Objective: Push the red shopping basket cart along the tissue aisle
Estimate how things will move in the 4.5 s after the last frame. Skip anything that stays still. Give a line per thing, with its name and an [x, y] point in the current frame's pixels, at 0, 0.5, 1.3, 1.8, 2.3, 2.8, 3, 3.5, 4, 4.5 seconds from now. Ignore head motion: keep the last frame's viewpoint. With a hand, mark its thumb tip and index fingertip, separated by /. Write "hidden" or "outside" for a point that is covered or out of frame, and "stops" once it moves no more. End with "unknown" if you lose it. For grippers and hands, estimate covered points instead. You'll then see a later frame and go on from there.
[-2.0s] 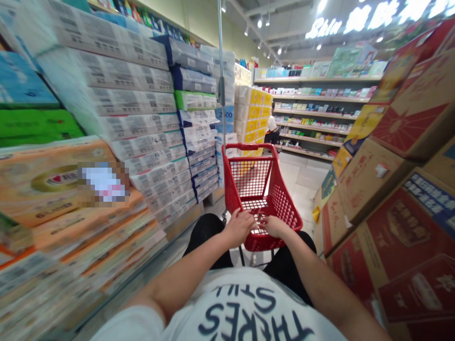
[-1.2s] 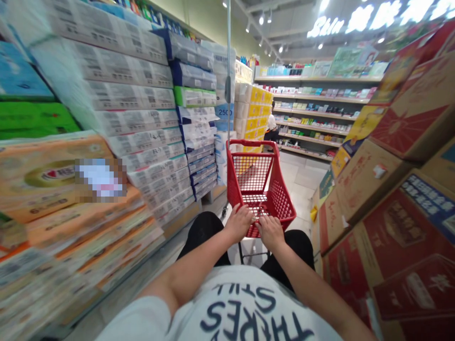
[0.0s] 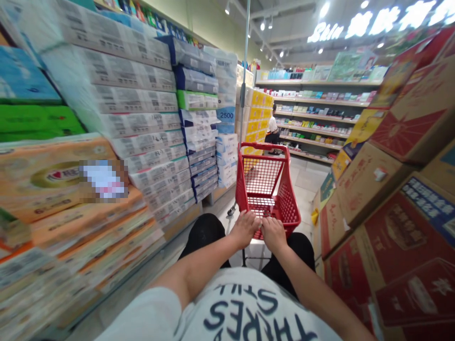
left hand: [259, 224]/[260, 220] [262, 225]/[259, 224] [259, 217]/[258, 212] [261, 223]/[265, 214] [255, 219]/[257, 210] [261, 217]/[261, 211] [259, 215]/[257, 209] [253, 192]/[256, 190] [253, 214]/[256, 208] [256, 220]/[260, 213]
right hand: [262, 224]/[262, 224] [263, 224]/[261, 224] [267, 220]/[271, 215] [268, 227]/[265, 215] [267, 225]/[264, 214] [270, 227]/[264, 213] [270, 227]/[264, 213] [270, 228]/[264, 214] [269, 227]/[262, 214] [266, 228]/[260, 215]

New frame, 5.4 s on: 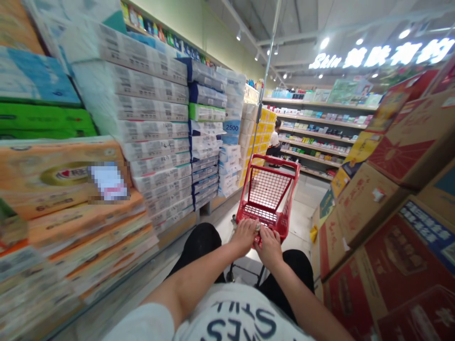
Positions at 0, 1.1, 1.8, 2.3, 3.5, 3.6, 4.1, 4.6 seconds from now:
red shopping cart: [266, 204] [258, 203] [260, 203] [259, 204] [257, 203] stops
left hand: [257, 232]/[259, 221] [238, 222]/[241, 216] [236, 234]/[241, 228] [232, 236]/[235, 229] [244, 240]/[244, 241] [246, 241]/[245, 242] [241, 239]/[241, 239] [245, 240]/[243, 239]
right hand: [257, 239]/[258, 225] [255, 228]/[261, 234] [257, 231]/[261, 235] stops

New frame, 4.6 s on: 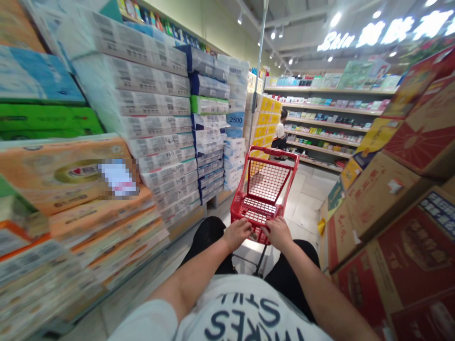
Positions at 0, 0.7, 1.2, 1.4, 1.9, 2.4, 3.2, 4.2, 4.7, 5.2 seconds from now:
left hand: [252, 232]/[250, 232] [252, 236]/[249, 237] [251, 236]/[249, 237] [251, 235]/[249, 236] [252, 236]/[250, 237] [257, 237]/[257, 238] [256, 238]/[256, 238] [260, 231]/[264, 223] [262, 226]/[257, 225] [264, 229]/[260, 225]
right hand: [262, 226]/[266, 228] [262, 226]/[266, 229] [262, 226]/[267, 229] [263, 226]/[266, 228] [264, 227]/[267, 230] [266, 229]/[270, 232] [267, 230]/[269, 232] stops

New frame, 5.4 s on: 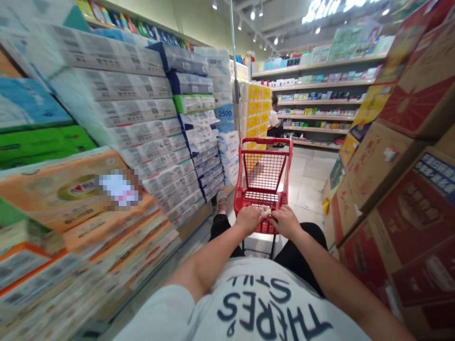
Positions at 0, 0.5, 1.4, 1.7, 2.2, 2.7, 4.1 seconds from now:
left hand: [264, 216]/[259, 213] [265, 215]/[260, 214] [265, 217]/[264, 212] [269, 215]/[263, 213] [267, 217]/[267, 211] [269, 215]/[266, 211] [269, 206]/[267, 204]
right hand: [269, 217]/[272, 220] [269, 217]/[273, 219] [272, 217]/[270, 213] [273, 217]/[271, 210] [274, 217]/[272, 210] [273, 218]/[272, 211] [276, 214]/[272, 203]

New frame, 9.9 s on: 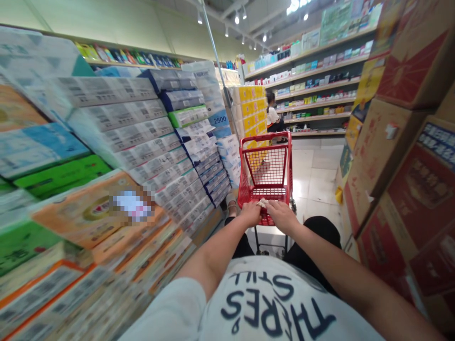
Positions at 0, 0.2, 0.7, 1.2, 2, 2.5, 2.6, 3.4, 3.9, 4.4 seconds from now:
left hand: [262, 215]/[261, 207] [261, 215]/[261, 207] [262, 214]/[261, 208] [262, 217]/[261, 211] [261, 217]/[259, 211] [259, 216]/[256, 211] [259, 217]/[256, 211] [256, 223]/[255, 217] [253, 221]/[252, 216] [274, 227]/[270, 213]
right hand: [271, 210]/[264, 203] [271, 210]/[264, 204] [272, 206]/[268, 203] [273, 209]/[271, 210] stops

